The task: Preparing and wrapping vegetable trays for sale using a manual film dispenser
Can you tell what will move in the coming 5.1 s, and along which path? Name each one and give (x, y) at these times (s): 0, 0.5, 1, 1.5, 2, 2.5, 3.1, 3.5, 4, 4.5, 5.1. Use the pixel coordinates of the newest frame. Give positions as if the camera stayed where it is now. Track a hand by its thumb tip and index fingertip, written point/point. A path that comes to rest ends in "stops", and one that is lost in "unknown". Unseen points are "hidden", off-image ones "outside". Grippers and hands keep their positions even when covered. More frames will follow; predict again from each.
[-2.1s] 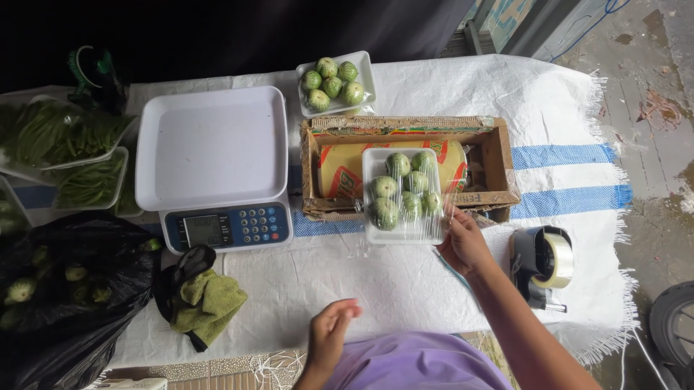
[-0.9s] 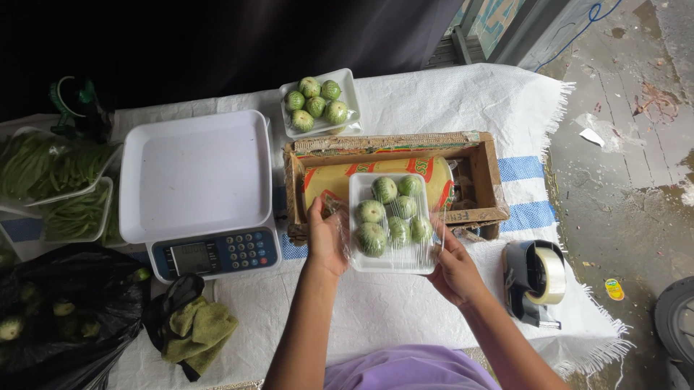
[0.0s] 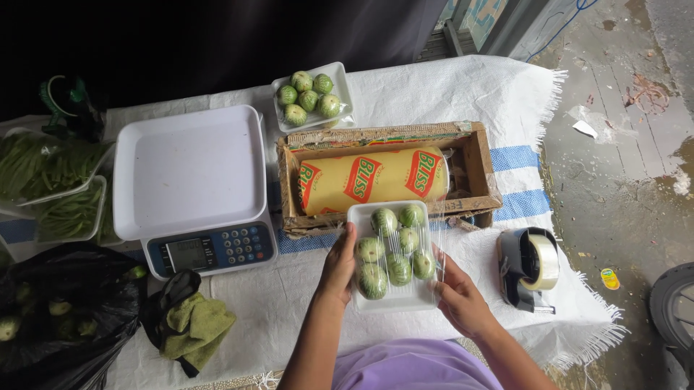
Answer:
white foam tray of green eggplants: (391, 256) (388, 270) (389, 273) (395, 284) (394, 283) (391, 291) (389, 289) (392, 291) (397, 284) (391, 286) (379, 304)
blue utility knife: (447, 298) (447, 298) (447, 298) (447, 298) (447, 298) (449, 292) (478, 270) (346, 241) (339, 226) (433, 207) (534, 257)
left hand: (351, 226)/(361, 222) (351, 244)/(361, 243) (351, 243)/(366, 249) (355, 258)/(368, 262) (349, 248)/(346, 249) (352, 265)/(361, 274) (352, 265)/(363, 271) (352, 265)/(357, 279) (357, 261)/(374, 259) (350, 263)/(364, 272) (338, 278)/(340, 271)
right hand: (429, 282)/(425, 243) (425, 300)/(417, 265) (419, 227)/(410, 234) (405, 246)/(405, 245) (405, 266)/(406, 257) (453, 301)/(463, 272) (506, 288)/(494, 281) (381, 231)/(369, 216) (371, 214)/(361, 208) (459, 210)/(443, 199) (542, 267)/(548, 282)

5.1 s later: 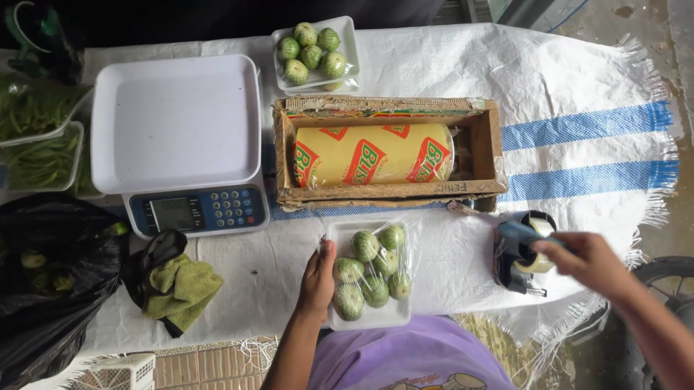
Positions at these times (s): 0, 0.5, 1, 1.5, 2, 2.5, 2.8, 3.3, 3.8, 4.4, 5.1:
white foam tray of green eggplants: (370, 275) (385, 298) (381, 314) (376, 368) (388, 376) (389, 364) (386, 387) outside (389, 367) (382, 367) (392, 363)
blue utility knife: (531, 238) (454, 245) (443, 266) stops
left hand: (329, 246)/(331, 240) (340, 264)/(355, 261) (333, 281)/(344, 268) (330, 318)/(364, 311) (341, 328)/(376, 322) (342, 304)/(360, 299) (313, 274)/(321, 323) (341, 305)/(333, 323) (377, 325)/(361, 342) (365, 325)/(366, 329) (391, 327)/(405, 311)
right hand: (537, 249)/(541, 264) (467, 257)/(458, 258) (446, 290)/(397, 281) (429, 279)/(402, 301) (430, 264)/(433, 298) (397, 288)/(402, 311) (397, 311)/(416, 344) (404, 313)/(392, 353) (403, 297)/(416, 328) (389, 292)/(394, 322) (444, 256)/(456, 288)

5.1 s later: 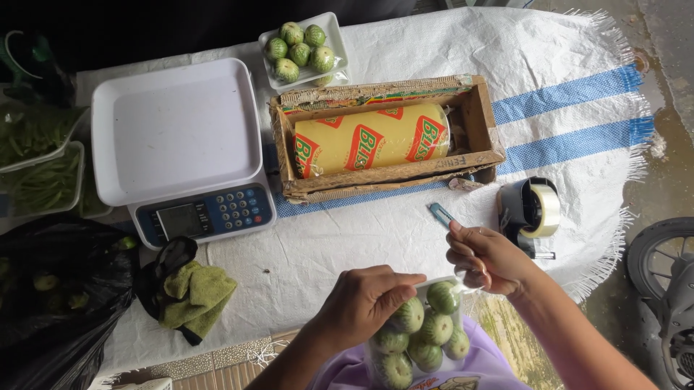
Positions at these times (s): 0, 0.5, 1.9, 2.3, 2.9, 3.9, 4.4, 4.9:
white foam tray of green eggplants: (418, 333) (407, 331) (406, 281) (405, 326) (406, 340) (411, 338) (414, 332) (411, 258)
left hand: (413, 291)/(424, 277) (401, 286)/(414, 276) (334, 276)/(344, 282) (418, 253)/(399, 258) (413, 201)/(392, 203) (388, 383)/(398, 368) (386, 288)/(395, 285) (390, 206)/(398, 205)
right hand: (454, 225)/(470, 254) (420, 253)/(433, 274) (455, 247)/(443, 230) (449, 283)/(420, 286) (463, 320)/(447, 344) (463, 305)/(444, 332) (467, 277)/(449, 295) (423, 193)/(410, 214)

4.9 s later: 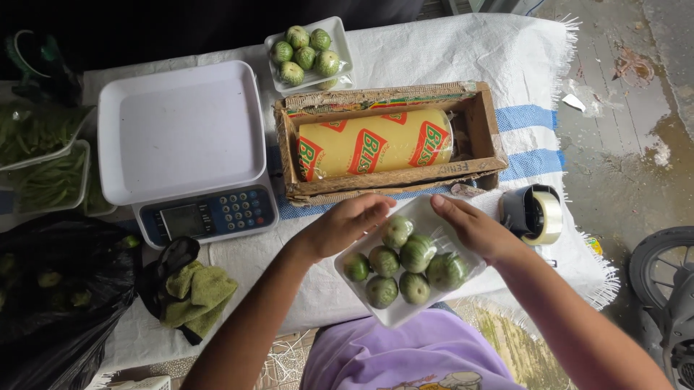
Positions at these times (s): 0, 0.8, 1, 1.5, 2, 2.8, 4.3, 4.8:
white foam tray of green eggplants: (409, 261) (381, 193) (409, 218) (416, 300) (406, 340) (397, 350) (393, 375) (396, 366)
left hand: (390, 209)/(398, 208) (352, 206)/(344, 182) (386, 240)/(374, 209) (338, 273)/(346, 263) (363, 296)/(359, 299) (339, 314)/(336, 310) (375, 280)/(350, 285) (394, 322)/(386, 332)
right hand: (423, 197)/(409, 218) (453, 231)/(418, 216) (475, 220)/(432, 198) (484, 266)/(430, 264) (472, 304)/(425, 291) (459, 310)/(415, 304) (473, 348)/(413, 342) (468, 346)/(408, 338)

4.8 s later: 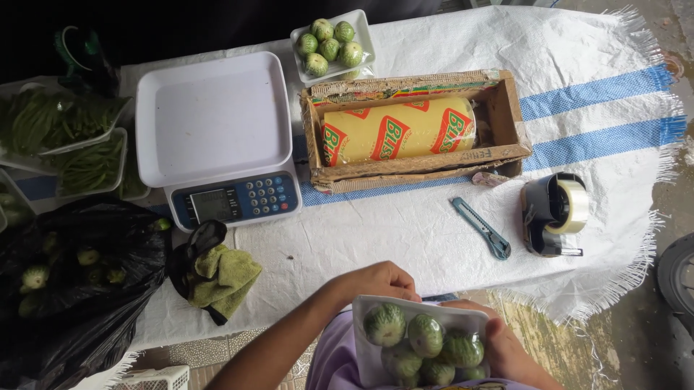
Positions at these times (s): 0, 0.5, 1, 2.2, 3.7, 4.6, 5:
white foam tray of green eggplants: (421, 343) (418, 335) (417, 314) (416, 230) stops
strip of clear tape: hidden hidden hidden hidden (573, 298) (556, 292) (436, 248)
left hand: (419, 301)/(410, 311) (414, 305)/(424, 306) (378, 255)/(398, 258) (407, 219)/(389, 212) (572, 258)/(558, 248) (559, 262)/(557, 259) (433, 217)/(425, 204)
right hand: (496, 319)/(433, 317) (485, 308)/(426, 305) (482, 262)/(423, 277) (396, 274)/(399, 237) (587, 341)/(579, 346) (551, 332)/(541, 329) (442, 280)/(448, 273)

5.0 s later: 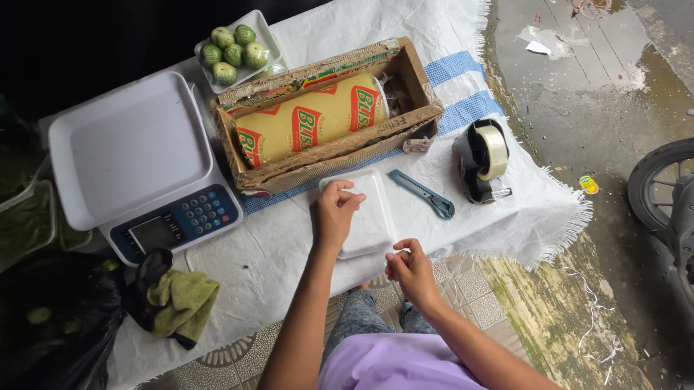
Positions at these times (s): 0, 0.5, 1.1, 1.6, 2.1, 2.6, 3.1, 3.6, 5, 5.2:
strip of clear tape: (376, 224) (363, 210) (370, 204) (371, 203) hidden hidden hidden hidden hidden hidden
strip of clear tape: hidden hidden hidden hidden hidden hidden (508, 236) (508, 241) (341, 214) (341, 214)
left hand: (365, 196)/(355, 185) (355, 172)/(352, 174) (352, 171)/(345, 171) (361, 174)/(348, 172) (377, 181)/(377, 174) (497, 202)/(493, 191) (496, 200)/(486, 202) (511, 198)/(515, 201) (337, 181)/(335, 178) (336, 181)/(332, 174)
right hand: (390, 254)/(396, 246) (375, 242)/(385, 241) (384, 240)/(390, 236) (350, 267)/(364, 224) (513, 211)/(512, 201) (506, 192)/(507, 195) (525, 271)/(518, 272) (517, 268)/(512, 272) (348, 244)/(359, 245) (347, 244)/(359, 251)

